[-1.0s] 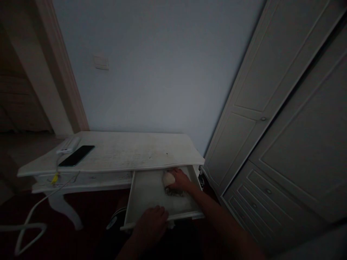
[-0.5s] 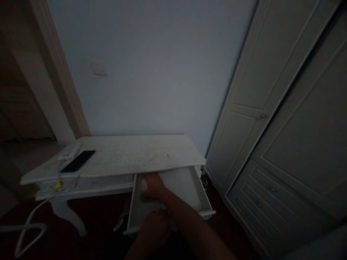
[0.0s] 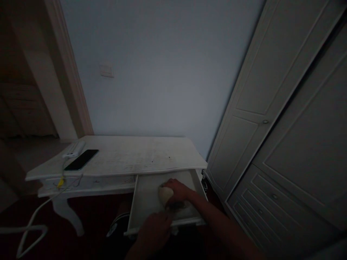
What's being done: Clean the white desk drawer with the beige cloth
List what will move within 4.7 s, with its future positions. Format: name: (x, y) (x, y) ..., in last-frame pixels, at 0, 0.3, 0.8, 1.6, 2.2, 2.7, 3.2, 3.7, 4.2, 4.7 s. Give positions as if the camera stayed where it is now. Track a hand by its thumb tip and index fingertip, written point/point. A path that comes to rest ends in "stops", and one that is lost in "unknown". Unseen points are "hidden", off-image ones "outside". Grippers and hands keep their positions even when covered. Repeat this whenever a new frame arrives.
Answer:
beige cloth: (167, 196) (179, 184) (147, 196) (173, 182) (144, 192) (159, 201) (175, 211) (178, 188) (146, 192) (167, 194)
right hand: (166, 208)/(157, 192) (176, 186)/(178, 173) (147, 208)/(143, 187) (169, 181)/(174, 170) (139, 202)/(143, 181) unknown

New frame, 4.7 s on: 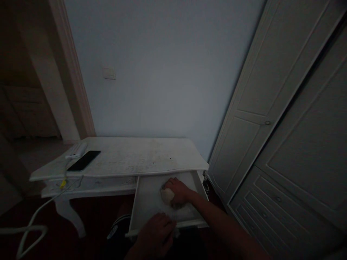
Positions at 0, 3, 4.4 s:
beige cloth: (168, 196) (181, 205) (172, 185)
right hand: (171, 205)/(163, 189) (186, 209)/(177, 200) (171, 183)/(172, 175)

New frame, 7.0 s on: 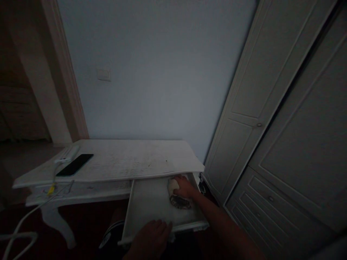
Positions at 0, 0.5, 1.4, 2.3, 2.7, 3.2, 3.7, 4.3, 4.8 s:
beige cloth: (176, 192) (153, 191) (173, 187) (169, 208) (211, 199) (189, 189) (191, 191) (136, 198) (177, 194)
white desk drawer: (163, 206) (164, 206) (162, 207) (162, 205) (161, 202) (162, 192) stops
left hand: (162, 239)/(172, 225) (162, 238)/(171, 226) (161, 238)/(172, 226) (164, 234)/(163, 231) (164, 222)/(162, 223) (166, 199)/(161, 200) (154, 202)/(150, 200) (136, 200)/(129, 181) (139, 203)/(140, 186)
right hand: (174, 193)/(172, 179) (147, 194)/(153, 177) (170, 188)/(174, 176) (173, 216)/(164, 200) (211, 206)/(212, 185) (185, 196)/(186, 183) (189, 194)/(187, 179) (131, 207)/(132, 185) (172, 192)/(172, 185)

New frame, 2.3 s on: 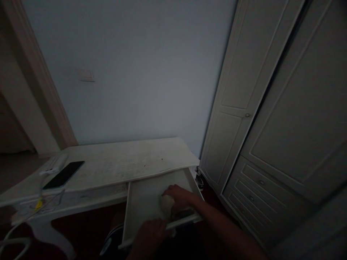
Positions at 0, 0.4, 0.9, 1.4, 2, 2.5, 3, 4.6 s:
beige cloth: (168, 205) (207, 191) (186, 184) (188, 186) (134, 200) (174, 190) (137, 199) (190, 186)
white desk drawer: (161, 203) (159, 200) (160, 191) (161, 189) (163, 187) (162, 189) (164, 186) (162, 187)
left hand: (165, 231)/(164, 228) (164, 219)/(162, 221) (164, 197)/(160, 199) (152, 201)/(149, 200) (134, 202)/(124, 185) (138, 205)/(137, 188) (135, 205)/(128, 186) (160, 192)/(157, 191)
right hand: (172, 212)/(163, 198) (207, 198)/(207, 177) (183, 191)/(183, 178) (186, 188)/(183, 175) (129, 210)/(128, 188) (169, 189)/(169, 182) (129, 205)/(135, 190) (185, 191)/(192, 183)

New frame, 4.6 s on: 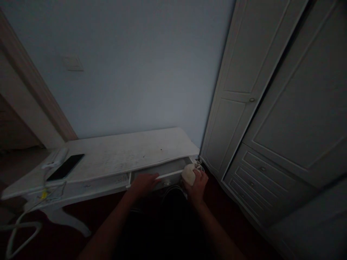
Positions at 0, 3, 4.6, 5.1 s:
beige cloth: (189, 175) (148, 187) (190, 172) (149, 176)
left hand: (159, 180)/(158, 179) (156, 172)/(157, 181) (153, 181)/(153, 181) (148, 186)/(151, 180)
right hand: (184, 179)/(192, 171) (149, 192)/(150, 181) (189, 169)/(197, 164) (150, 181)/(150, 169)

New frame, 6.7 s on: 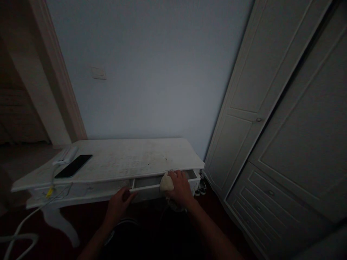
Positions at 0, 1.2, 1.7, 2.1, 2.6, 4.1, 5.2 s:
beige cloth: (169, 187) (140, 205) (132, 195) (169, 192) (178, 184) (151, 195) (150, 194)
right hand: (167, 190)/(168, 175) (140, 217)/(139, 200) (128, 206)/(132, 191) (165, 190)/(167, 173) (174, 186)/(177, 174) (147, 195)/(150, 180) (146, 198)/(149, 181)

